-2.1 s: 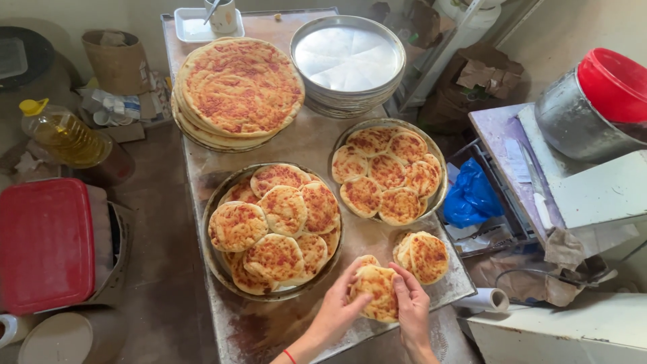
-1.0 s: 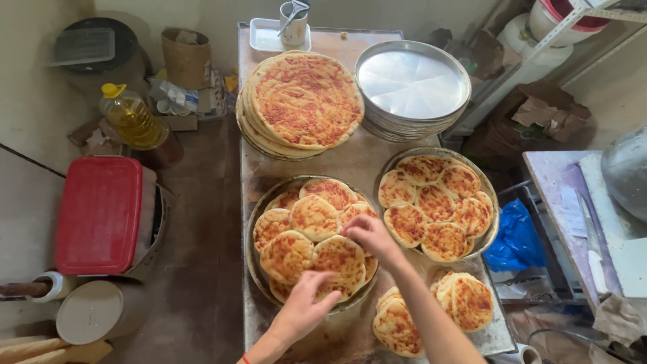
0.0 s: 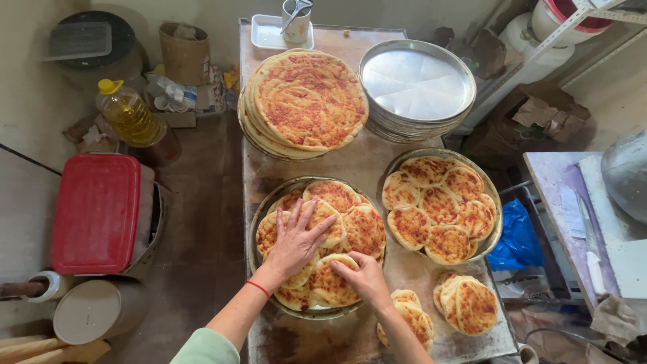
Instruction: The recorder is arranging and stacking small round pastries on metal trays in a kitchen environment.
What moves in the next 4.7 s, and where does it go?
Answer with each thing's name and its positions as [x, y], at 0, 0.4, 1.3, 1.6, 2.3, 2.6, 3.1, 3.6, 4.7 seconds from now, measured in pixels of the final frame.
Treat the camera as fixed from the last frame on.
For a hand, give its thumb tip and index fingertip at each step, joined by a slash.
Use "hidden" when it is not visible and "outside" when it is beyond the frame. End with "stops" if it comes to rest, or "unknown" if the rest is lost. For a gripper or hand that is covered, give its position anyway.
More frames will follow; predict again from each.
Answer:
small round pastry: [336, 280] [384, 306] [408, 329] [408, 329] [408, 329] [408, 329] [408, 329] hidden hidden
stack of small pastries: [406, 324] [406, 324] [406, 324] [406, 324] [406, 324] [406, 324] [406, 324] [415, 314] [428, 294]
small round pastry: [321, 223] [321, 223] [316, 221] [334, 231] [439, 329] [437, 356] [334, 355] [343, 343] [343, 343]
small round pastry: [294, 266] [294, 266] [299, 266] [302, 270] [320, 256] [304, 259] [304, 259] [304, 259] [323, 316]
left hand: [324, 237]/[335, 217] [322, 236]/[330, 212] [303, 255]/[290, 242] [311, 263]/[305, 253] [326, 251]/[317, 239] [374, 303]/[368, 277] [328, 360]/[325, 335] [381, 298]/[380, 295] [314, 314]/[317, 307]
right hand: [333, 265]/[334, 262] [394, 297]/[393, 294] [318, 222]/[324, 190] [327, 230]/[322, 211] [455, 318]/[451, 303] [453, 344]/[451, 326] outside/[385, 361] [401, 350]/[396, 325] [365, 336]/[367, 312]

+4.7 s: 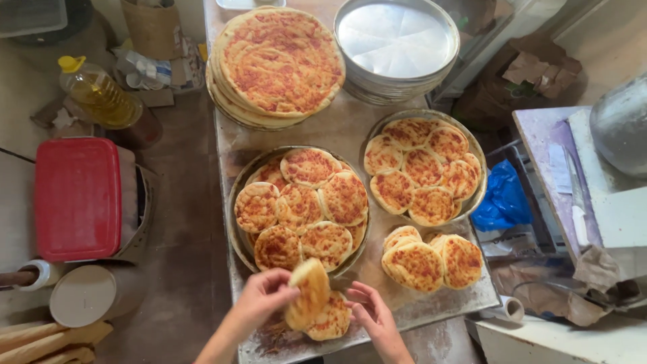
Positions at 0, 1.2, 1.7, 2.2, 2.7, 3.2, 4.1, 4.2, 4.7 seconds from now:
small round pastry: [307, 293] [343, 303] [343, 303] [343, 303] [343, 303] [343, 303] [343, 303] hidden hidden
small round pastry: [344, 198] [344, 198] [349, 202] [344, 196] [354, 200] [360, 206] [373, 266] [350, 304] [329, 316]
left hand: [298, 292]/[302, 285] [309, 257]/[306, 236] [330, 179]/[326, 142] [317, 171]/[310, 166] [310, 168]/[304, 166] [334, 225]/[340, 183] [327, 217]/[324, 176] [313, 222]/[302, 184] [289, 240]/[272, 206]
right hand: [353, 309]/[355, 286] [362, 212]/[364, 192] [342, 188]/[345, 184] [325, 199]/[309, 181] [341, 194]/[340, 197] [349, 195]/[347, 195] [392, 241]/[386, 236] [368, 280]/[364, 273] [338, 235]/[353, 218]

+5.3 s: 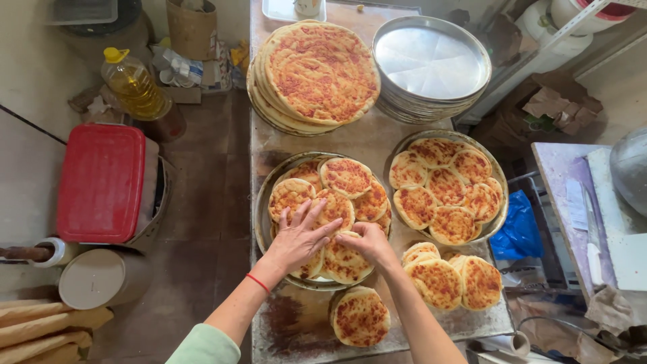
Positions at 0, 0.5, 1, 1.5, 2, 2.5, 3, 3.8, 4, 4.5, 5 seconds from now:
small round pastry: [346, 177] [346, 177] [346, 177] [346, 177] [346, 177] [346, 177] [346, 177] [354, 183] [346, 177] [377, 203] [390, 212]
small round pastry: [347, 259] [343, 266] [343, 265] [343, 269] [339, 277] [336, 292] [342, 305] [366, 308] stops
left hand: [327, 240]/[340, 220] [328, 243]/[340, 222] [325, 242]/[339, 223] [326, 237]/[340, 218] [326, 238]/[340, 217] [327, 236]/[340, 216] [327, 235]/[339, 215] [331, 208]/[320, 179] [341, 209]/[325, 180] [362, 217]/[351, 210] [361, 219]/[362, 209]
right hand: [337, 237]/[342, 239] [345, 246]/[344, 247] [328, 240]/[337, 248] [330, 250]/[337, 253] [333, 254]/[331, 257] [336, 272]/[338, 269] [345, 285]/[349, 281] [365, 203]/[344, 183] [352, 192]/[320, 174] [369, 212]/[360, 201] [375, 217]/[366, 208]

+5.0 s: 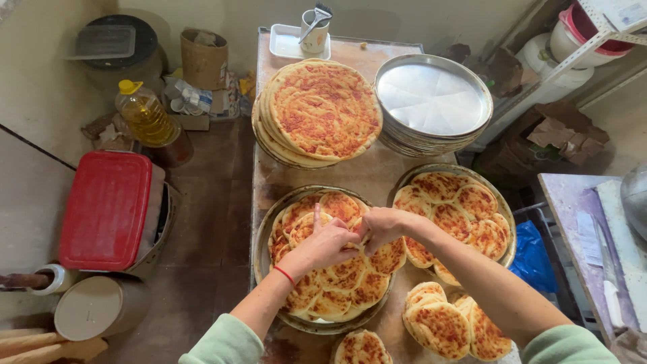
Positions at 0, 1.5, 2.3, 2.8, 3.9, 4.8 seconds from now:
small round pastry: [385, 252] [364, 358] stops
small round pastry: [304, 231] [304, 231] [311, 234] [327, 228] [333, 223] [336, 217]
small round pastry: [344, 267] [344, 267] [342, 264] [358, 265] [365, 264] [367, 274]
small round pastry: [301, 290] [301, 290] [297, 287] [309, 283] [316, 279] [315, 275]
left hand: [355, 259]/[357, 248] [290, 257]/[273, 232] [310, 252]/[318, 243] [322, 248]/[330, 238] [325, 260]/[335, 239] [332, 256]/[340, 242]
right hand: [370, 257]/[361, 246] [364, 335]/[365, 313] [337, 256]/[335, 246] [349, 259]/[344, 254] [360, 251]/[356, 249] [359, 258]/[356, 256]

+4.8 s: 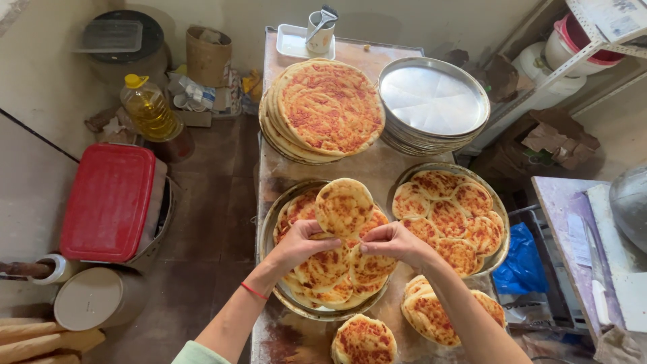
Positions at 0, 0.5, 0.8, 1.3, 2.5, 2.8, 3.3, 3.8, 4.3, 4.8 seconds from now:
small round pastry: [344, 207] [312, 181] [319, 201] stops
small round pastry: [372, 261] [378, 272] [366, 258] [367, 257] [367, 257] [367, 257] [391, 269] [382, 333] [394, 344] [394, 355]
small round pastry: [321, 262] [316, 238] [313, 249] [307, 248] stops
stack of small pastries: hidden hidden hidden [360, 350] [395, 349] [352, 338] [333, 321] [366, 328] [375, 345] [384, 352]
left hand: [339, 243]/[346, 231] [323, 217]/[325, 205] [325, 227]/[315, 214] [328, 342]/[347, 350] outside/[379, 327] [354, 345]/[347, 309] [310, 321]/[316, 293] [360, 329]/[359, 309] [367, 337]/[365, 318] [371, 327]/[376, 323]
right hand: [363, 248]/[360, 246] [362, 263]/[357, 258] [362, 249]/[364, 232] [366, 342]/[373, 322] [425, 359]/[406, 339] [402, 325]/[394, 299] [399, 276]/[402, 267] [390, 332]/[395, 315] [405, 350]/[415, 331] outside/[414, 359]

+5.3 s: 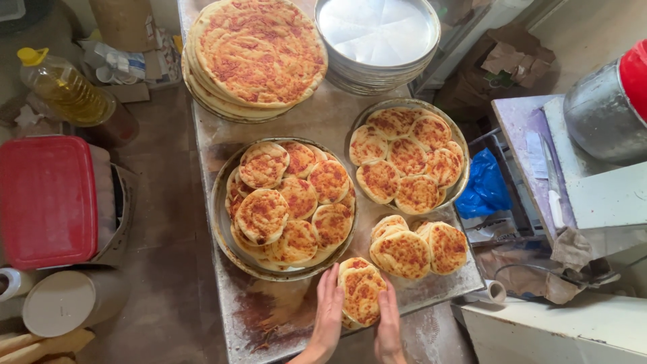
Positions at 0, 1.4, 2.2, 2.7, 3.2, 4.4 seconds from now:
small round pastry: [264, 165] [254, 167] [289, 169] [286, 231] [307, 309] [322, 333]
small round pastry: [262, 215] [255, 224] [287, 286] [321, 315] [327, 282] hidden
left hand: [338, 287]/[334, 265] [253, 177]/[256, 166] [274, 174]/[283, 160] [268, 223]/[292, 212] [283, 283]/[297, 283] [228, 139]/[235, 142]
right hand: [382, 291]/[380, 275] [253, 217]/[271, 197] [299, 270]/[301, 268] [339, 317]/[345, 319] [318, 312]/[330, 310] [322, 283]/[330, 283]

